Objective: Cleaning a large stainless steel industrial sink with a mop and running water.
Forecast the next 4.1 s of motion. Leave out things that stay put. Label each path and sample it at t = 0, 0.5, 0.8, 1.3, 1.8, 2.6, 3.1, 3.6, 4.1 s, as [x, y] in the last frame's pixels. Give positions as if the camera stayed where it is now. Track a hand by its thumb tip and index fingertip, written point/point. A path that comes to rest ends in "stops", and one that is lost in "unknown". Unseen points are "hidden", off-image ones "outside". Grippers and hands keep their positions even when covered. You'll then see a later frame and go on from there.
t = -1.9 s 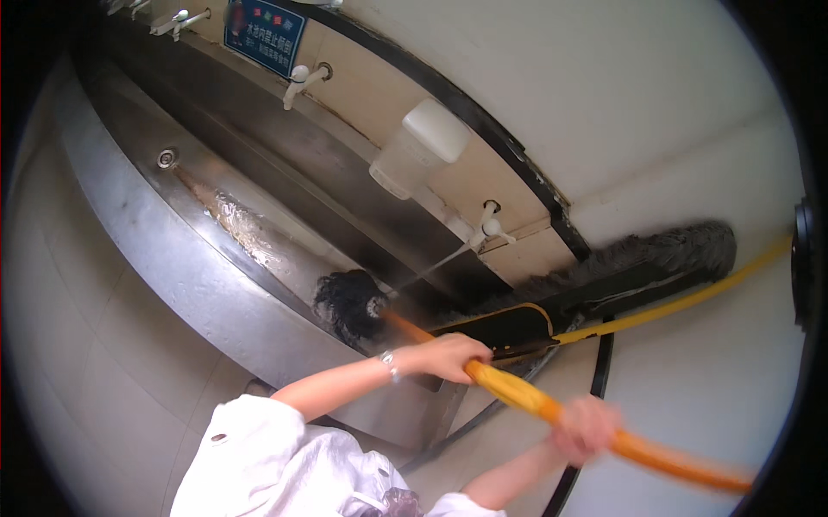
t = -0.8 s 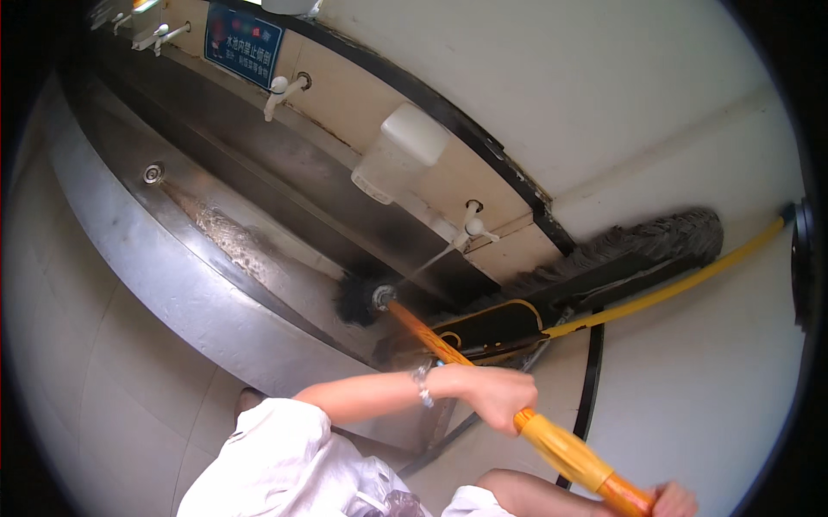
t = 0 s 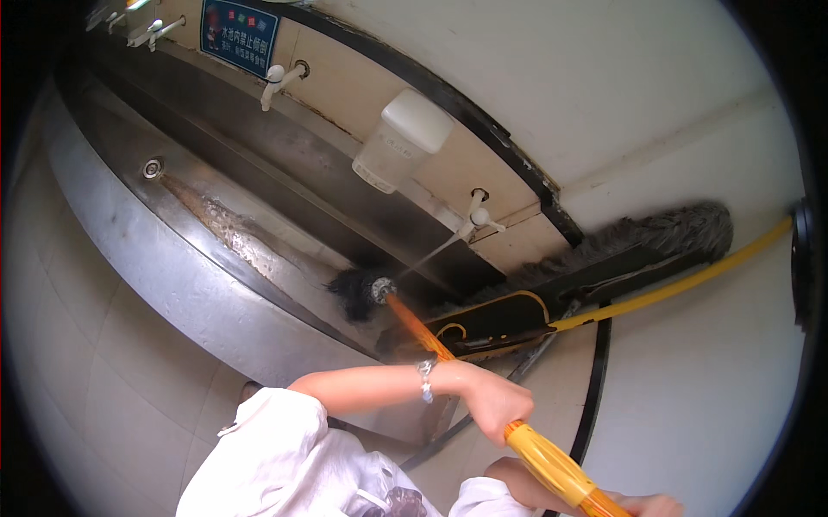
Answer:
string mop with orange handle: [530, 446] [468, 382] [466, 389] [463, 393] [460, 398] [459, 402] [457, 405] stops
left hand: [500, 438]/[500, 426] [468, 367]/[456, 368] [466, 373]/[454, 373] [465, 375]/[452, 375] [461, 381]/[449, 380] [460, 384]/[447, 383] stops
right hand: [689, 516]/[687, 508] [576, 428]/[557, 437] [568, 441]/[548, 449] [563, 446]/[547, 450] [553, 460]/[535, 461] [549, 466]/[531, 467] [543, 469]/[527, 470] [539, 475]/[518, 476] [537, 474]/[519, 473]

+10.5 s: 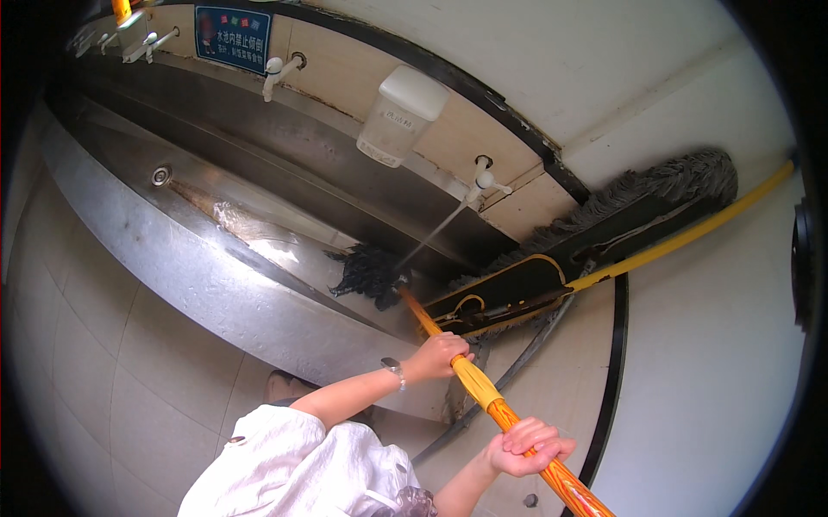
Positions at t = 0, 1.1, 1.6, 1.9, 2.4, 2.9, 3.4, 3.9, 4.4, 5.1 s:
string mop with orange handle: [471, 376] [471, 377] [472, 377] [472, 376] [472, 377] [472, 376] [475, 377] [477, 369] [595, 421] [458, 349]
left hand: [473, 359]/[461, 358] [474, 360]/[461, 359] [474, 360]/[462, 359] [474, 361]/[461, 358] [474, 360]/[462, 359] [475, 360]/[463, 359] [475, 363]/[464, 359] [470, 358]/[465, 351] [553, 399]/[560, 388] [466, 320]/[444, 324]

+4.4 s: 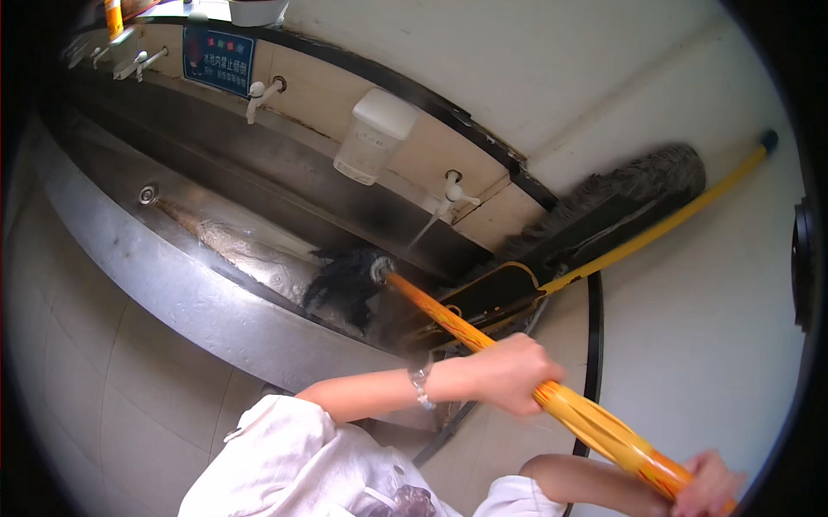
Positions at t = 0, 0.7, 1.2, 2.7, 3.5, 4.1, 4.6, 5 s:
string mop with orange handle: [569, 407] [427, 342] [458, 337] [442, 363] [518, 454] [476, 371] [455, 398] [499, 422]
left hand: [527, 392]/[533, 381] [439, 322]/[419, 328] [442, 320]/[436, 311] [437, 350]/[432, 342] [500, 402]/[492, 398] [468, 364]/[464, 356] [456, 383]/[449, 374] [480, 405]/[481, 395]
right hand: [718, 493]/[698, 485] [551, 458]/[539, 427] [611, 427]/[600, 423] [527, 425]/[530, 432] unknown

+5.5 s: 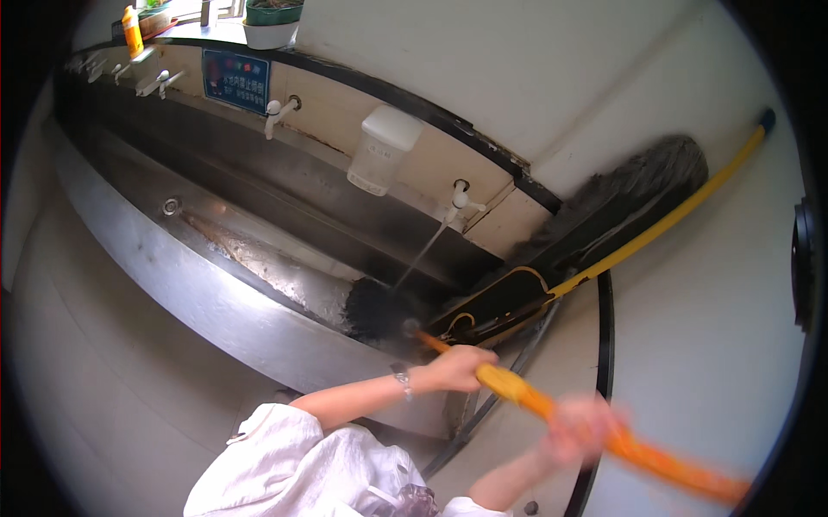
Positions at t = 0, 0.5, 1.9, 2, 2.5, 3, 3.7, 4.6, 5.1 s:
string mop with orange handle: [499, 380] [466, 384] [472, 268] [435, 275] [353, 276] [367, 345] [348, 388] [362, 340] [336, 353]
left hand: [485, 381]/[486, 370] [464, 384]/[460, 378] [471, 313]/[466, 291] [437, 303]/[440, 279] [369, 292]/[368, 284] [336, 366]/[345, 329] [299, 513]/[262, 494] [333, 396]/[293, 396] [304, 371]/[286, 396]
right hand: [600, 433]/[598, 421] [554, 484]/[550, 466] [523, 281]/[550, 255] [507, 289]/[551, 240] [408, 302]/[414, 253] [281, 369]/[297, 346] [323, 380]/[317, 366] [325, 320]/[332, 325] [313, 337]/[322, 341]

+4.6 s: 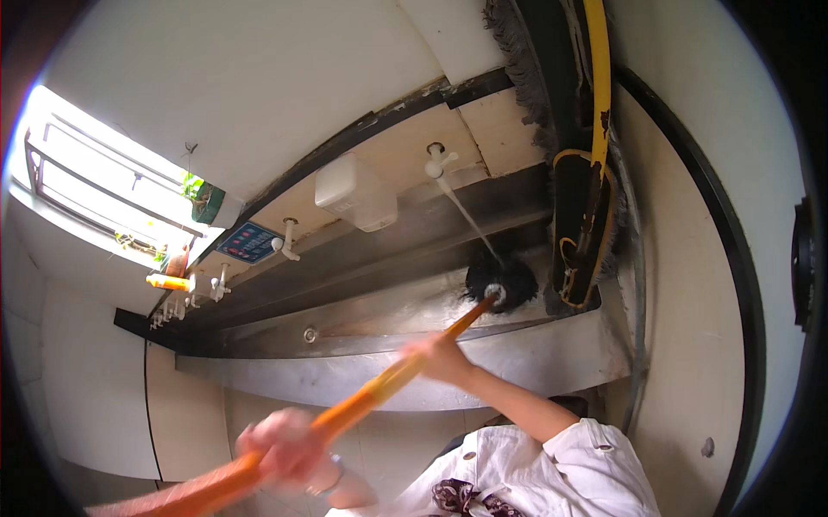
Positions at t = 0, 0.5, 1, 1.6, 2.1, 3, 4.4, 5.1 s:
string mop with orange handle: [399, 375] [415, 384] [391, 327] [385, 277] [384, 258] [473, 220] [208, 148] [409, 194]
left hand: [273, 446]/[278, 448] [338, 425]/[342, 443] [306, 317]/[315, 340] [303, 257]/[310, 278] [336, 220]/[332, 208] [466, 214]/[477, 214] [306, 187]/[315, 155] [450, 202]/[445, 183]
right hand: [403, 359]/[413, 358] [416, 371]/[428, 369] [471, 256]/[464, 254] [486, 220]/[482, 220] [338, 175]/[324, 197] [417, 115]/[424, 122] [207, 184]/[234, 170] [385, 209]/[395, 206]

